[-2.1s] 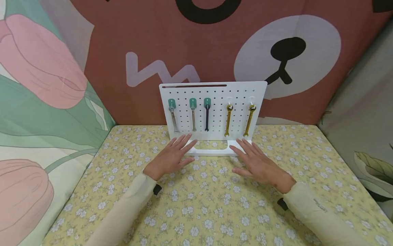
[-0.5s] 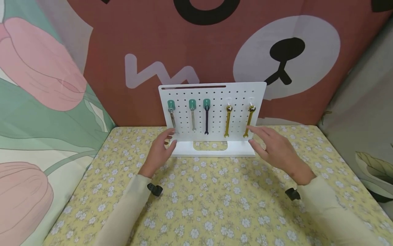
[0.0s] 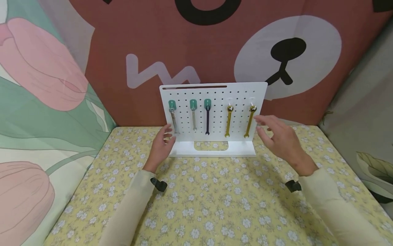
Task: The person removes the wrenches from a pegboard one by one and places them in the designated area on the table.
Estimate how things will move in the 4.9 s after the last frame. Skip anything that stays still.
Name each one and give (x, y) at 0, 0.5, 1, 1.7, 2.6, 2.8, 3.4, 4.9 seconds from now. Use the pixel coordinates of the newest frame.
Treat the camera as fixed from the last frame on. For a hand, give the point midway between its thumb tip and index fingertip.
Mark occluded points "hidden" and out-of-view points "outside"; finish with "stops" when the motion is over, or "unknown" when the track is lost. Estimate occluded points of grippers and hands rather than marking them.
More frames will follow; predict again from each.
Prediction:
larger silver wrench: (174, 122) (174, 122) (174, 122) (175, 123) (175, 125) (175, 128) (175, 130) (168, 128)
left hand: (174, 130) (176, 128) (179, 128) (181, 133) (179, 136) (178, 136) (178, 138) (171, 134)
right hand: (259, 123) (265, 103) (269, 88) (267, 82) (264, 84) stops

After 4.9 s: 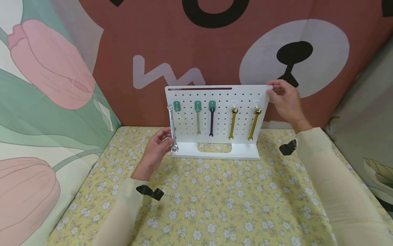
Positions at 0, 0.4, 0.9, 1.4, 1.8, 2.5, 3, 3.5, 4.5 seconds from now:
larger silver wrench: (173, 128) (165, 131) (160, 137) (164, 144) (167, 148) stops
left hand: (175, 135) (168, 137) (162, 141) (164, 144) (168, 148) (169, 150) (170, 151) (184, 138) (203, 129)

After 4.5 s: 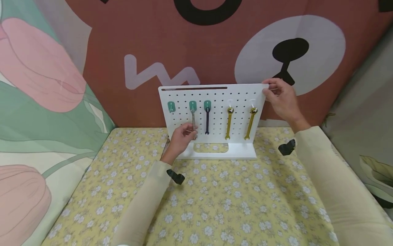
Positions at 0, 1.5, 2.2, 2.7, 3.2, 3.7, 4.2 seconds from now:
smaller silver wrench: (193, 123) (195, 126) (176, 140) (161, 148) (153, 147) (149, 149) (151, 153)
left hand: (199, 130) (198, 125) (181, 141) (165, 146) (155, 145) (153, 146) (154, 149)

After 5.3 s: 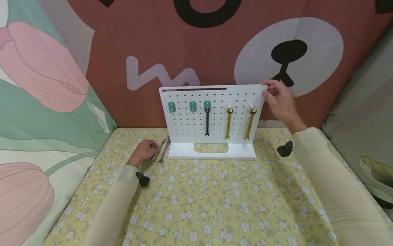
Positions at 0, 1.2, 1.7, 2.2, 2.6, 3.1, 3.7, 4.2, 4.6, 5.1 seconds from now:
left hand: (161, 150) (175, 145) (192, 137) (204, 129) (208, 126) (213, 129) (215, 132) (213, 132) stops

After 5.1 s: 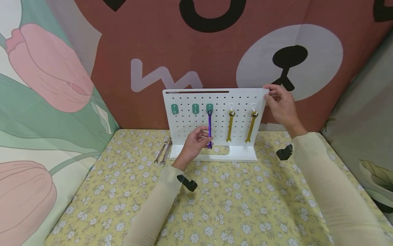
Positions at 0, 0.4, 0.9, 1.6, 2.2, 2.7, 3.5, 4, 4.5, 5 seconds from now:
purple wrench: (210, 130) (209, 130) (209, 131) (210, 131) (209, 130) (203, 133) (186, 142) (175, 148) (160, 149) (154, 150)
left hand: (213, 134) (212, 136) (213, 136) (213, 135) (212, 133) (206, 137) (188, 146) (177, 150) (162, 150) (156, 151)

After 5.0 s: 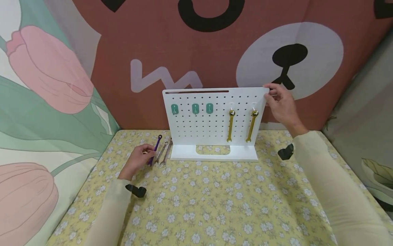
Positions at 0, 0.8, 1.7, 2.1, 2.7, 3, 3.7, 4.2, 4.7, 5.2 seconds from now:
left hand: (157, 151) (157, 153) (156, 154) (156, 153) (174, 149) (192, 152) (216, 145) (227, 137) (234, 132) (235, 135)

